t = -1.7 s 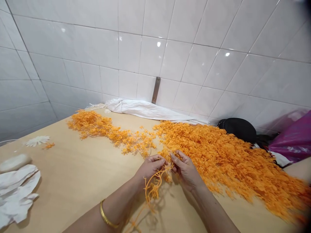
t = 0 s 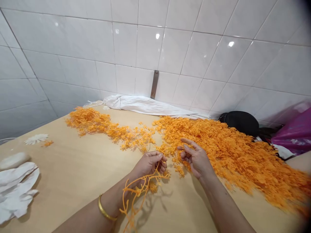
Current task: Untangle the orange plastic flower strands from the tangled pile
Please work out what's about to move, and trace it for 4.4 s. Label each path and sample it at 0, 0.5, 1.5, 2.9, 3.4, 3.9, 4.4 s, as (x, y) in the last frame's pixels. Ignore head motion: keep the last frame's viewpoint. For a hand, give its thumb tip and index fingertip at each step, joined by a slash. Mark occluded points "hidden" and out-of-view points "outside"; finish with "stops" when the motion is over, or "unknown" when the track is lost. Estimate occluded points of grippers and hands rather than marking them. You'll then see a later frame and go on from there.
sparse orange plastic stem strand: (143, 189) (145, 195) (151, 202) hidden hidden hidden hidden
left hand: (165, 155)/(166, 160) (169, 160)/(168, 166) (172, 160)/(168, 171) (245, 111)/(239, 119) unknown
right hand: (183, 146)/(182, 141) (170, 151)/(171, 156) (169, 148)/(170, 157) (168, 157)/(170, 143) unknown

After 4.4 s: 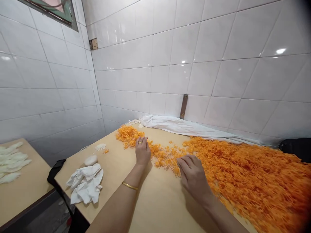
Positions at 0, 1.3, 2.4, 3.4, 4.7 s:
bushy orange plastic flower strand: (166, 159) (189, 121) outside outside (163, 191)
left hand: (146, 143)/(148, 137) (151, 148)/(147, 143) (198, 199)/(187, 170) (187, 158)/(179, 145) (174, 181)/(170, 179)
right hand: (181, 165)/(175, 163) (201, 116)/(206, 122) unknown

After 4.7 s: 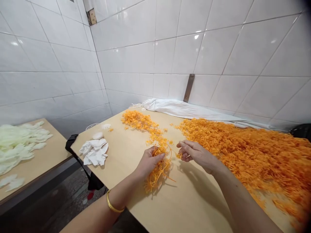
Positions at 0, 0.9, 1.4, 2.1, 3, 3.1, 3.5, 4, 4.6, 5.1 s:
bushy orange plastic flower strand: (158, 162) (158, 160) (158, 165) (185, 177) (182, 176) (186, 178) (182, 182) (182, 172) (188, 163) (183, 172)
left hand: (167, 153)/(165, 153) (156, 140)/(151, 139) (160, 137)/(157, 142) (178, 146)/(178, 151) (178, 149)/(177, 154) (179, 149)/(178, 154) (176, 145)/(174, 152) (172, 138)/(170, 148) (170, 138)/(170, 141) (167, 136)/(162, 143)
right hand: (179, 144)/(177, 150) (185, 148)/(184, 151) (182, 148)/(182, 152) (184, 142)/(182, 144) (219, 131)/(218, 132) (222, 130)/(221, 128) (177, 155)/(176, 155) (179, 148)/(182, 153) (193, 141)/(197, 144) (184, 142)/(186, 144)

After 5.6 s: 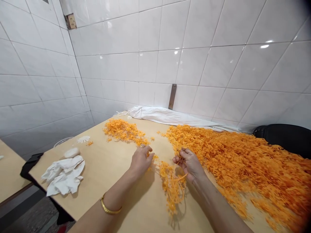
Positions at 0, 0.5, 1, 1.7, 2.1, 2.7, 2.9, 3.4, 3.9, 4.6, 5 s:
bushy orange plastic flower strand: (172, 183) (157, 186) (173, 184) (163, 204) (161, 206) (148, 208) (149, 207) (150, 199) (163, 194) (150, 196) (154, 192)
left hand: (153, 152)/(154, 153) (161, 149)/(160, 160) (161, 153)/(161, 154) (164, 156)/(164, 161) (167, 160)/(166, 164) (164, 158)/(162, 158) (167, 161)/(165, 161) (160, 153)/(162, 155) (163, 156)/(160, 155) (162, 156)/(160, 155) (161, 152)/(160, 153)
right hand: (178, 150)/(181, 151) (164, 155)/(164, 158) (172, 150)/(169, 150) (175, 147)/(178, 150) (164, 154)/(167, 160) (175, 148)/(177, 147) (170, 149)/(168, 149) (200, 140)/(205, 138) (164, 159)/(165, 161) (188, 144)/(190, 150) (162, 156)/(165, 160)

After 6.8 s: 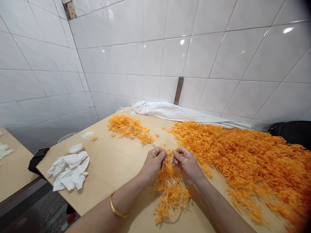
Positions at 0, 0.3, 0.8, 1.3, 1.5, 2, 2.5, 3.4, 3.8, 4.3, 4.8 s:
bushy orange plastic flower strand: (170, 189) (169, 192) (172, 177) (165, 183) (165, 178) (161, 171) (161, 178) (162, 176) (163, 176) stops
left hand: (168, 150)/(166, 157) (169, 151)/(165, 159) (158, 142)/(158, 146) (157, 141)/(158, 146) (164, 146)/(165, 149) (168, 153)/(165, 153) (170, 151)/(167, 155) (168, 146)/(164, 153) (169, 148)/(165, 154) (171, 150)/(172, 145) (170, 148)/(167, 154)
right hand: (173, 149)/(176, 155) (168, 152)/(170, 157) (213, 133)/(214, 131) (163, 161)/(160, 152) (168, 156)/(167, 159) (176, 149)/(175, 154) (174, 154)/(174, 154) (176, 146)/(179, 149) (173, 148)/(176, 152) (171, 152)/(174, 155) (172, 150)/(173, 152)

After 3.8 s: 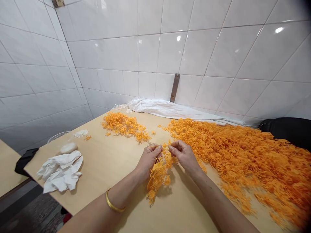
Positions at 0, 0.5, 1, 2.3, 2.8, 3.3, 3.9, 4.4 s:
bushy orange plastic flower strand: (159, 173) (161, 176) (161, 174) (163, 177) (159, 174) (158, 172) (158, 165) (169, 184)
left hand: (165, 145)/(161, 151) (167, 147)/(168, 142) (166, 146)/(163, 151) (165, 145)/(164, 152) (162, 144)/(161, 150) (161, 150)/(160, 155) (149, 139)/(144, 137) (173, 159)/(172, 155)
right hand: (169, 146)/(172, 149) (167, 150)/(169, 153) (168, 148)/(169, 149) (169, 145)/(170, 152) (209, 131)/(210, 134) (177, 142)/(174, 146) (178, 142)/(179, 146) (167, 149)/(172, 154)

